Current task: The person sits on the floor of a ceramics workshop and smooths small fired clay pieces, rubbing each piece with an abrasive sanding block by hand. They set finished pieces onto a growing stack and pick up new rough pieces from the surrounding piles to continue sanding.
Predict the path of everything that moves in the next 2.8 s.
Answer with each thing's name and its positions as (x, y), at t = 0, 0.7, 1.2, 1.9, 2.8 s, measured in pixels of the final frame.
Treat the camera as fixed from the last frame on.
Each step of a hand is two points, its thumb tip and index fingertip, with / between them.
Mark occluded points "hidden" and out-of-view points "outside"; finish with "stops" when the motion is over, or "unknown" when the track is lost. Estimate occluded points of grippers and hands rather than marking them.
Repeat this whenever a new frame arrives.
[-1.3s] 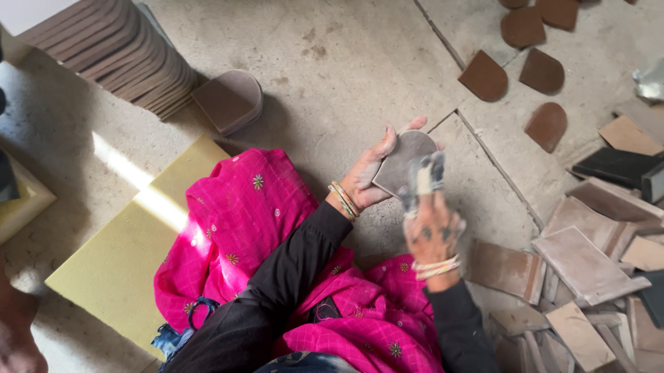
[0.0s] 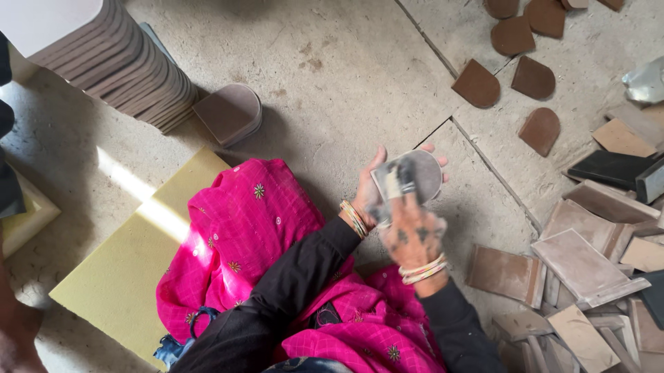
grey-brown arch-shaped clay tile: (409, 177) (398, 171) (401, 174) (393, 184) (413, 176)
small grey abrasive sanding pad: (394, 189) (383, 192) (415, 190) (390, 201) (427, 191)
left hand: (376, 140)/(430, 145) (373, 136)/(424, 137) (358, 127)/(423, 134) (362, 136)/(408, 158) (370, 135)/(427, 144)
right hand: (389, 220)/(401, 181) (386, 214)/(398, 187) (393, 215)/(415, 181) (379, 230)/(391, 191) (420, 222)/(433, 193)

